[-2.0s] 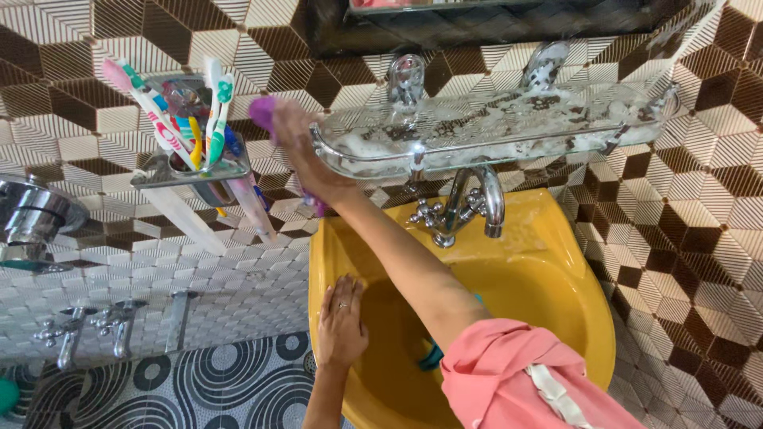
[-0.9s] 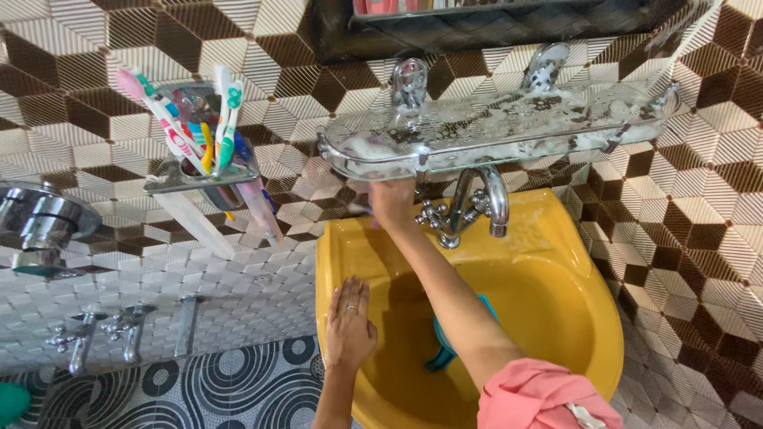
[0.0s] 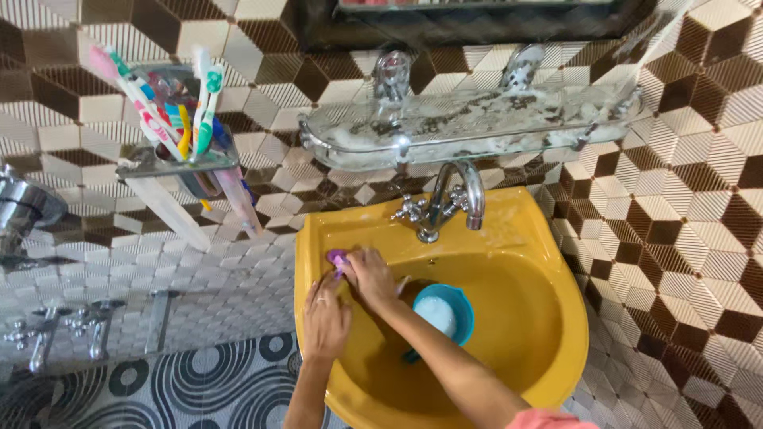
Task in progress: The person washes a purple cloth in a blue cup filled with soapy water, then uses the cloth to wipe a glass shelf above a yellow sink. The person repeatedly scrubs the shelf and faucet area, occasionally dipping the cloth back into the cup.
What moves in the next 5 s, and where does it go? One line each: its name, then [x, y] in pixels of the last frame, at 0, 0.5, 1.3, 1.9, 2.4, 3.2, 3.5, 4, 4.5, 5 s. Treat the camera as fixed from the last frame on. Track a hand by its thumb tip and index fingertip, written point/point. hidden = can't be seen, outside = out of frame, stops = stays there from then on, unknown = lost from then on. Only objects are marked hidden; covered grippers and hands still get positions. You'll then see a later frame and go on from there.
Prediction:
purple cloth: [340, 261] [344, 288] [318, 138] [290, 199] [307, 200] [400, 146] [359, 145] [338, 188] [284, 163] [255, 121]
left hand: [344, 301]/[332, 279] [326, 264]/[340, 257] [324, 268]/[306, 250] [318, 283]/[310, 258] [318, 284]/[308, 258] [319, 285]/[307, 260] stops
right hand: [342, 267]/[347, 256] [352, 277]/[348, 266] [327, 178]/[322, 170] [315, 193]/[280, 188] [318, 208]/[293, 202] [367, 167]/[367, 172] [333, 178]/[332, 169] [353, 183]/[370, 174] [309, 192]/[294, 180] [282, 151]/[261, 131]

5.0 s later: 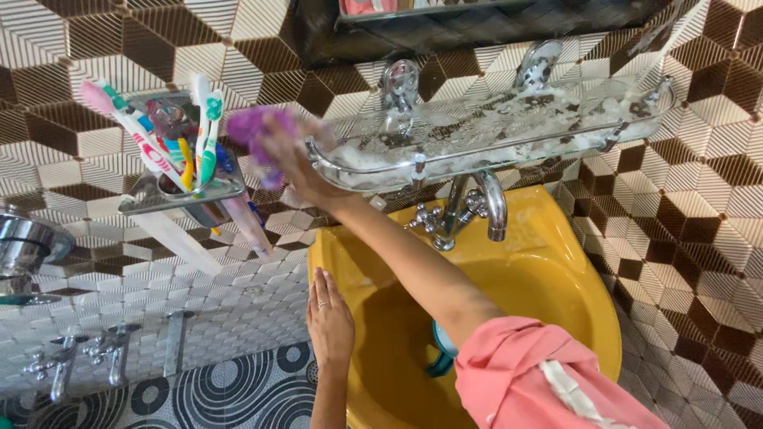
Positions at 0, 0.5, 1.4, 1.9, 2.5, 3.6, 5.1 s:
purple cloth: [260, 133] [335, 133] [364, 208] [352, 240] [382, 150] [348, 218] [392, 319]
left hand: [338, 301]/[323, 274] [337, 300]/[325, 275] [337, 303]/[323, 279] [336, 303]/[323, 279] [333, 304]/[318, 278] [335, 305]/[321, 278] [400, 312]/[397, 306]
right hand: [290, 162]/[267, 143] [328, 184]/[323, 169] [336, 217]/[367, 200] [362, 221]/[365, 221] [362, 176]/[366, 165] [335, 230]/[338, 217] [422, 322]/[429, 295]

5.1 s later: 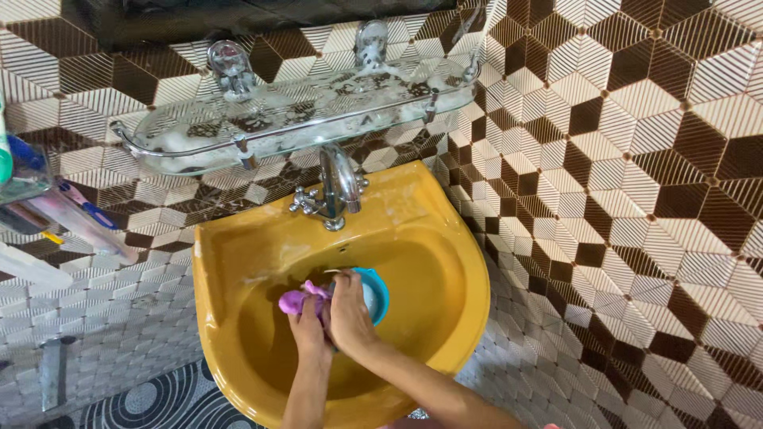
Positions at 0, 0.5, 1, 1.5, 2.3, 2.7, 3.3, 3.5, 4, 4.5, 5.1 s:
purple cloth: [303, 302] [344, 296] [342, 299] [330, 178] [320, 178] [350, 143] [324, 159] [329, 169] [329, 162] [343, 165] [325, 163]
left hand: [313, 294]/[311, 289] [320, 278]/[346, 285] [326, 300]/[330, 297] [311, 225]/[327, 218] [311, 255]/[325, 250] [320, 256]/[331, 250] [315, 266]/[325, 261] [315, 266]/[324, 260] [328, 255]/[337, 251] [331, 257]/[341, 253] [336, 256]/[345, 253]
right hand: [330, 300]/[335, 273] [336, 309]/[336, 280] [351, 300]/[350, 296] [335, 202]/[340, 169] [326, 200]/[322, 172] [354, 124]/[338, 136] [323, 164]/[342, 144] [330, 171]/[339, 152] [327, 163]/[333, 158] [351, 180]/[348, 156] [333, 175]/[329, 150]

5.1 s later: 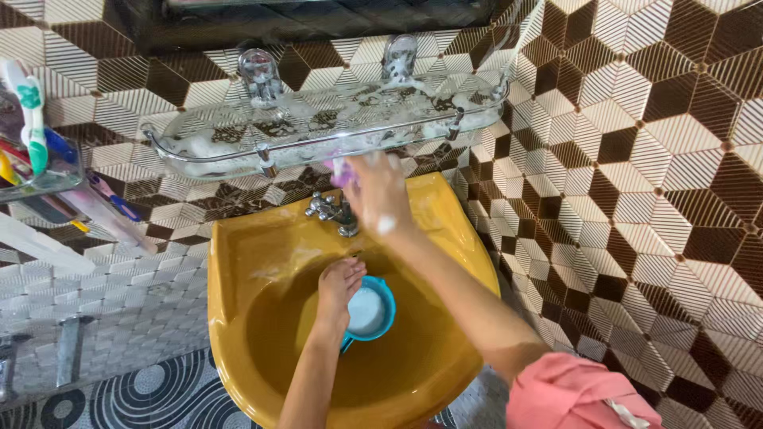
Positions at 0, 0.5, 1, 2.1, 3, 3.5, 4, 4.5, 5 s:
purple cloth: [343, 172] [347, 163] [346, 160] [353, 154] [347, 163] [343, 161] [348, 165] [348, 165] [342, 161]
left hand: [347, 262]/[356, 259] [349, 265]/[358, 261] [347, 272]/[356, 268] [348, 278]/[357, 275] [346, 272]/[357, 269] [350, 273]/[359, 269] [356, 273]/[368, 269] [358, 273]/[366, 272] [362, 272]/[370, 270]
right hand: [351, 183]/[349, 159] [336, 155]/[344, 157] [356, 179]/[364, 164] [348, 151]/[354, 162] [346, 189]/[351, 170] [338, 141]/[336, 144] [358, 189]/[370, 158] [342, 154]/[347, 161] [343, 174]/[343, 167]

